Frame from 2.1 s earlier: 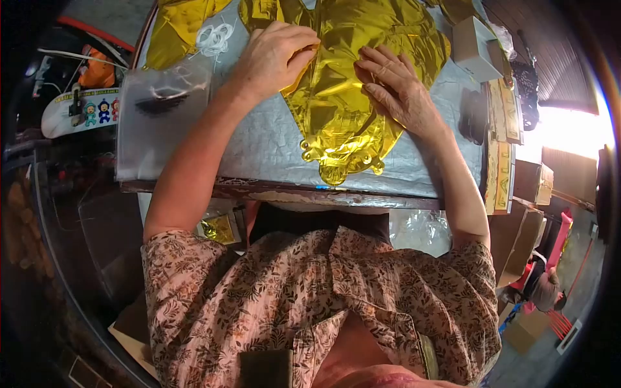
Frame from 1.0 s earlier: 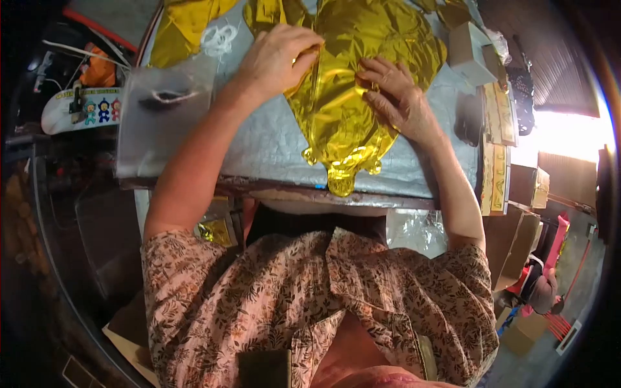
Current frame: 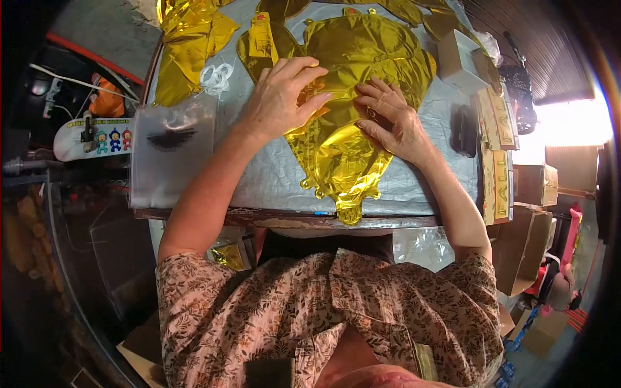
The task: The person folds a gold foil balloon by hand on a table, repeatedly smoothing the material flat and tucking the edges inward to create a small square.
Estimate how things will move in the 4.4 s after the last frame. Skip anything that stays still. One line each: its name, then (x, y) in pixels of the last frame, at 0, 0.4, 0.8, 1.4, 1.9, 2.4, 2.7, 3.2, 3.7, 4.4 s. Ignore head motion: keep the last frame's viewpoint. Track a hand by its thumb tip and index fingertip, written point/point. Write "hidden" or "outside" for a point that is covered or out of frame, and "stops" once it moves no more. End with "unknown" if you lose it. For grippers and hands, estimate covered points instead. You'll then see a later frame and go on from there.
gold foil balloon: (344, 102) (344, 102) (344, 102) (351, 103) (345, 104) (345, 104) (342, 105) (338, 106) (336, 112) (333, 111)
left hand: (326, 96)/(321, 74) (325, 99)/(323, 76) (327, 99)/(323, 75) (327, 98)/(325, 77) (328, 99)/(325, 76) (327, 100)/(323, 77) (326, 100)/(323, 77) (293, 72)/(278, 63) (296, 100)/(289, 94) (303, 110)/(305, 101)

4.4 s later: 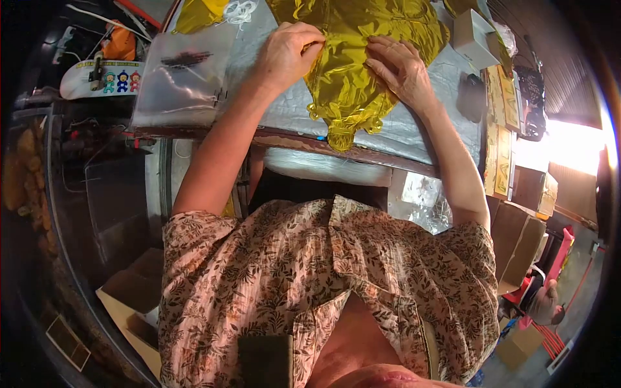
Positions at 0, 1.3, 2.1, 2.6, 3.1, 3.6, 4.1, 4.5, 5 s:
gold foil balloon: (347, 48) (367, 47) (365, 50) (365, 50) (365, 48) (362, 51) (363, 46) (361, 50) (375, 47)
left hand: (319, 44)/(321, 36) (328, 7)/(329, 3) (347, 44)/(354, 26) (347, 44)/(353, 27) (346, 27)/(351, 16) (337, 7)/outside (336, 7)/(337, 1) (338, 10)/(335, 5) (339, 4)/outside
right hand: (372, 65)/(373, 46) (373, 65)/(374, 44) (372, 64)/(372, 44) (374, 61)/(373, 42) (363, 47)/(366, 26) (363, 48)/(365, 28) (321, 58)/(317, 34) (319, 108)/(309, 74) (338, 88)/(340, 51)

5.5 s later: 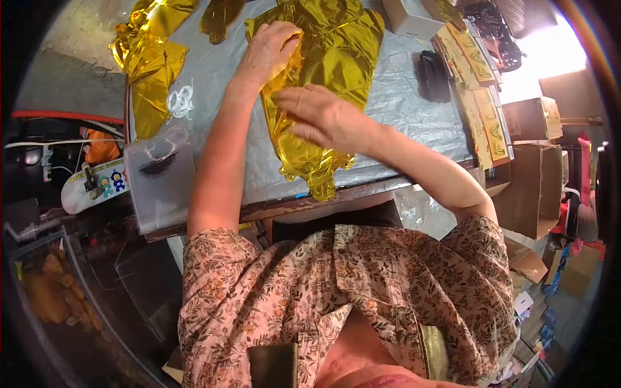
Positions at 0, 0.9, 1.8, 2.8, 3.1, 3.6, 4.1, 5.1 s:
left hand: (296, 40)/(298, 28) (299, 43)/(300, 30) (296, 43)/(302, 28) (295, 44)/(304, 28) (296, 43)/(303, 28) (299, 42)/(294, 34) (296, 42)/(308, 16) (298, 44)/(294, 27)
right hand: (293, 136)/(282, 101) (337, 5)/outside outside (333, 29)/(310, 21) (323, 30)/(305, 21) (319, 36)/(304, 29) (320, 38)/(304, 27) (344, 29)/(311, 26)

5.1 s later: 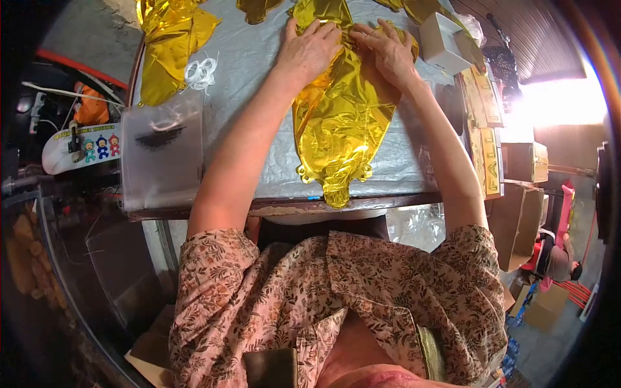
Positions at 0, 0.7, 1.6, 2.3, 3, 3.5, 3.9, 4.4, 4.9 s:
gold foil balloon: (343, 97) (341, 95) (345, 96) (338, 96) (333, 96) (328, 97) (327, 98) stops
left hand: (337, 47)/(337, 30) (337, 48)/(342, 31) (338, 46)/(343, 31) (324, 52)/(326, 47) (322, 53)/(330, 39) (282, 5)/outside (338, 60)/(343, 40) unknown
right hand: (382, 46)/(352, 33) (382, 46)/(359, 33) (400, 54)/(409, 52) (387, 69)/(366, 40) (364, 68)/(352, 43) (367, 66)/(351, 43) (362, 66)/(350, 42) (388, 71)/(362, 39) (376, 68)/(355, 41)

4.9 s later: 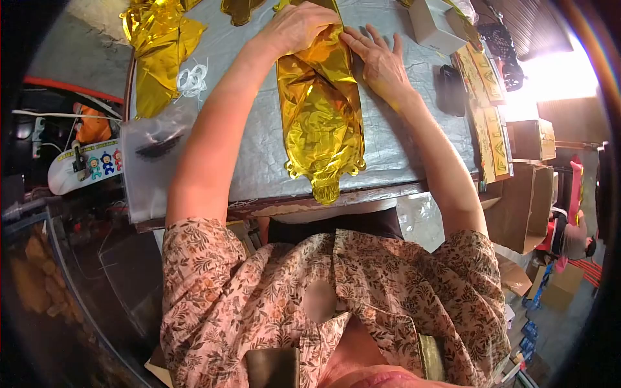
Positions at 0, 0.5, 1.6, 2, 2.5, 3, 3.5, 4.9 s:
left hand: (328, 26)/(339, 17) (335, 30)/(339, 24) (332, 35)/(333, 32) (332, 33)/(338, 26) (334, 34)/(344, 24) (328, 21)/(335, 8) (321, 43)/(330, 30) (331, 47)/(334, 28)
right hand: (369, 55)/(343, 30) (365, 55)/(342, 30) (321, 74)/(298, 52) (310, 153)/(281, 107) (337, 61)/(327, 43) (336, 74)/(329, 55) (336, 75)/(326, 54) (358, 47)/(343, 26)

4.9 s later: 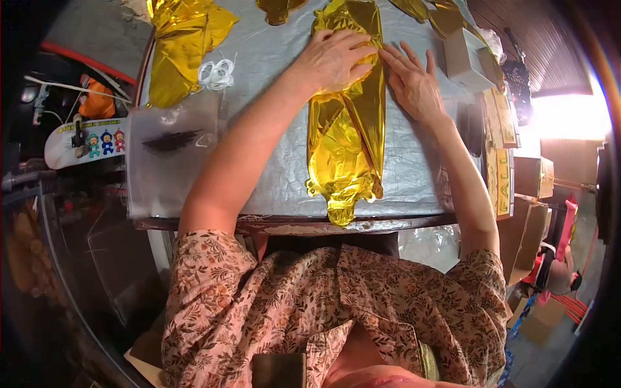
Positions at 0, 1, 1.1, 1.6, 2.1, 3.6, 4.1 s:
gold foil balloon: (346, 109) (344, 123) (345, 123) (346, 111) (346, 109) (349, 115) (352, 113)
left hand: (368, 68)/(373, 48) (365, 63)/(372, 46) (367, 64)/(373, 48) (365, 65)/(373, 49) (365, 66)/(372, 50) (330, 142)/(334, 128) (317, 59)/(324, 50)
right hand: (393, 72)/(382, 48) (356, 160)/(344, 108) (354, 189)/(337, 131) (392, 67)/(384, 38) (379, 31)/(376, 16) (363, 140)/(357, 116) (370, 139)/(362, 118)

